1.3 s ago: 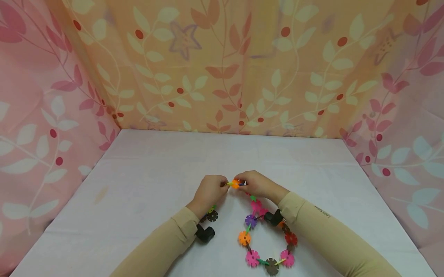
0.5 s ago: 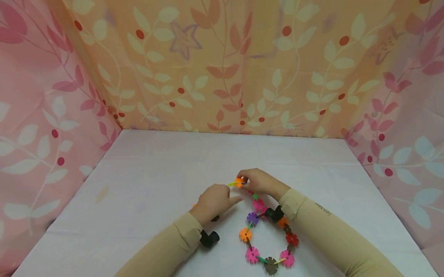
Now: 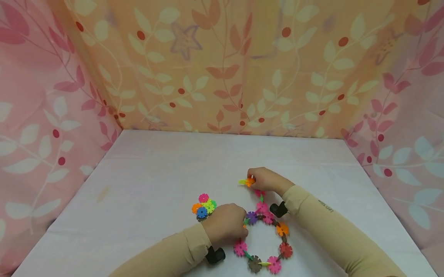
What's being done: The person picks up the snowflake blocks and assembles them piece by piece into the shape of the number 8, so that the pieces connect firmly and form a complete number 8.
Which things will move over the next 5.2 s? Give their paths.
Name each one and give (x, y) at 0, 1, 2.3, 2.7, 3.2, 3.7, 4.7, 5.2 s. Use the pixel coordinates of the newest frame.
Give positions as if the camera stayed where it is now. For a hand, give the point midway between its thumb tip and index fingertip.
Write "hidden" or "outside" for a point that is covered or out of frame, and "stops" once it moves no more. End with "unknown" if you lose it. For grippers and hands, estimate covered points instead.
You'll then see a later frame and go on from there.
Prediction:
pink snowflake block: (203, 199) (206, 195) (233, 181) (234, 181) (236, 180) (236, 181) (237, 178) (239, 176)
yellow-green snowflake block: (211, 204) (211, 204) (211, 204) (211, 204) (211, 204) (211, 200) (229, 181) (231, 179)
left hand: (241, 232) (204, 196) (233, 181) (233, 181) (222, 189) (209, 202) (226, 185) (228, 183)
right hand: (250, 185) (248, 185) (241, 183) (241, 182) (239, 181) (235, 183) (237, 179) (238, 177)

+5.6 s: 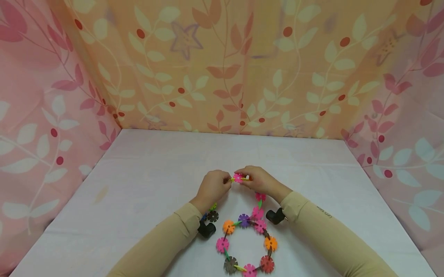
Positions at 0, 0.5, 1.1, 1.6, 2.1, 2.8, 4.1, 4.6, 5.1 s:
pink snowflake block: (238, 178) (237, 179) (239, 177) (237, 180) (242, 180) (262, 180) (258, 178) stops
yellow-green snowflake block: (232, 180) (232, 181) (232, 178) (232, 181) (235, 183) (255, 181) (252, 181) (250, 181) (249, 180)
yellow-green snowflake block: (214, 207) (214, 207) (214, 207) (214, 207) (214, 207) (213, 203) (239, 181) stops
left hand: (229, 184) (230, 183) (231, 181) (230, 183) (233, 193) (214, 205) (238, 180) stops
right hand: (237, 180) (235, 182) (236, 179) (234, 184) (239, 182) (258, 184) (250, 183) (249, 184) (246, 182)

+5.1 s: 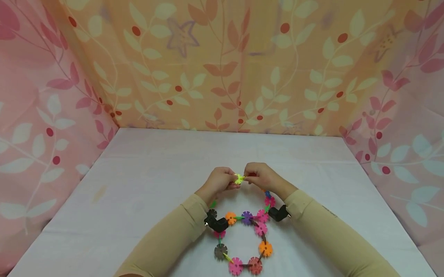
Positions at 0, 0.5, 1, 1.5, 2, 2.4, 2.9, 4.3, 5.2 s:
pink snowflake block: (253, 177) (253, 178) (251, 181) (252, 177) (253, 175) hidden hidden (272, 191) (272, 189)
yellow-green snowflake block: (239, 179) (240, 182) (240, 184) (240, 178) (241, 176) (241, 176) (242, 173) (261, 179) (260, 176)
green snowflake block: (214, 204) (214, 204) (212, 202) (232, 179) (234, 179) (236, 179) (237, 174) (254, 181) (254, 179)
dark brown snowflake block: (211, 215) (211, 215) (211, 215) (211, 215) (211, 215) (211, 215) (211, 215) (215, 210) (246, 181)
left hand: (237, 179) (220, 191) (209, 202) (229, 182) (231, 182) (233, 183) (233, 178) (214, 210) (244, 182)
right hand: (244, 180) (242, 181) (238, 186) (239, 180) (240, 178) (239, 179) (239, 177) (257, 184) (254, 182)

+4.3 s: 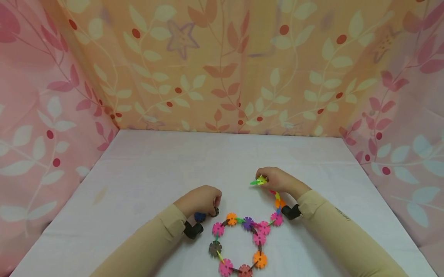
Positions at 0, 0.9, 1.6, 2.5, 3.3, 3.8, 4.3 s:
pink snowflake block: (273, 192) (273, 190) hidden (279, 194) (285, 200) (283, 198) (280, 195)
green snowflake block: (255, 182) (254, 180) (251, 180) (262, 181) (267, 183) (264, 181) (262, 178)
dark brown snowflake block: (215, 212) (246, 182) (242, 180) (253, 180) (261, 182) (259, 179) (257, 177)
blue snowflake block: (200, 216) (200, 216) (200, 216) (200, 216) (209, 200) (241, 181) (249, 179)
left hand: (215, 212) (244, 183) (240, 181) (209, 200) (207, 203) (239, 183) (243, 183)

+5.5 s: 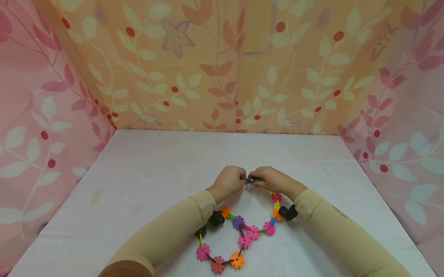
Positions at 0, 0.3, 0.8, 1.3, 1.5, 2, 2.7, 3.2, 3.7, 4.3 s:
pink snowflake block: (277, 198) (276, 199) (285, 207) (290, 216) (290, 216) (289, 215) (286, 213) (286, 212) (285, 210) (288, 215)
yellow-green snowflake block: hidden hidden (282, 201) (288, 208) (289, 209) (289, 208) (286, 206) (286, 205) (285, 203) (287, 207)
yellow-green snowflake block: hidden hidden (279, 195) (285, 202) (286, 202) (286, 201) stops
green snowflake block: (257, 179) (257, 180) (267, 187) (277, 194) (281, 197) (280, 196) hidden hidden hidden (279, 194)
dark brown snowflake block: (251, 179) (252, 180) (265, 182) (273, 188) (272, 188) (271, 185) (269, 184) (269, 182) (267, 181) (271, 182)
blue snowflake block: (248, 181) (247, 182) (259, 185) (265, 189) (265, 191) (264, 189) (262, 186) (261, 185) (261, 183) (265, 185)
orange snowflake block: (191, 208) (191, 208) (191, 208) (193, 208) (206, 191) (245, 184) (254, 185) (253, 184) (255, 183) (257, 186)
left hand: (244, 184) (238, 183) (196, 205) (189, 208) (204, 196) (243, 184) (251, 185) (250, 184) (251, 185) (212, 195)
right hand: (250, 184) (250, 183) (265, 189) (268, 193) (267, 194) (265, 192) stops

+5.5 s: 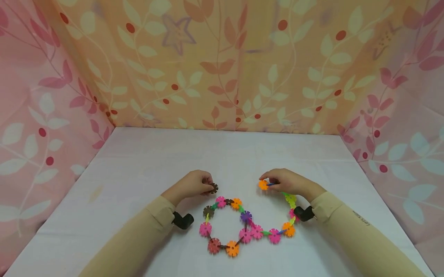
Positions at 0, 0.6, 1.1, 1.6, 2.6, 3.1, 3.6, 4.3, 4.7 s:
multicolored snowflake block assembly: (252, 233) (251, 233) (252, 234) (250, 234) (241, 234) stops
pink snowflake block: (293, 214) (292, 213) (291, 213) (289, 212) (285, 218) stops
yellow-green snowflake block: (293, 206) (292, 206) (291, 206) (289, 205) (286, 211) stops
dark brown snowflake block: (275, 182) (274, 181) (273, 181) hidden hidden (273, 190) stops
dark brown snowflake block: (213, 188) (252, 186) (254, 186) (253, 184) (254, 185) (252, 183) (252, 184) (251, 180) (253, 180)
left hand: (212, 190) (249, 190) (251, 191) (252, 190) stops

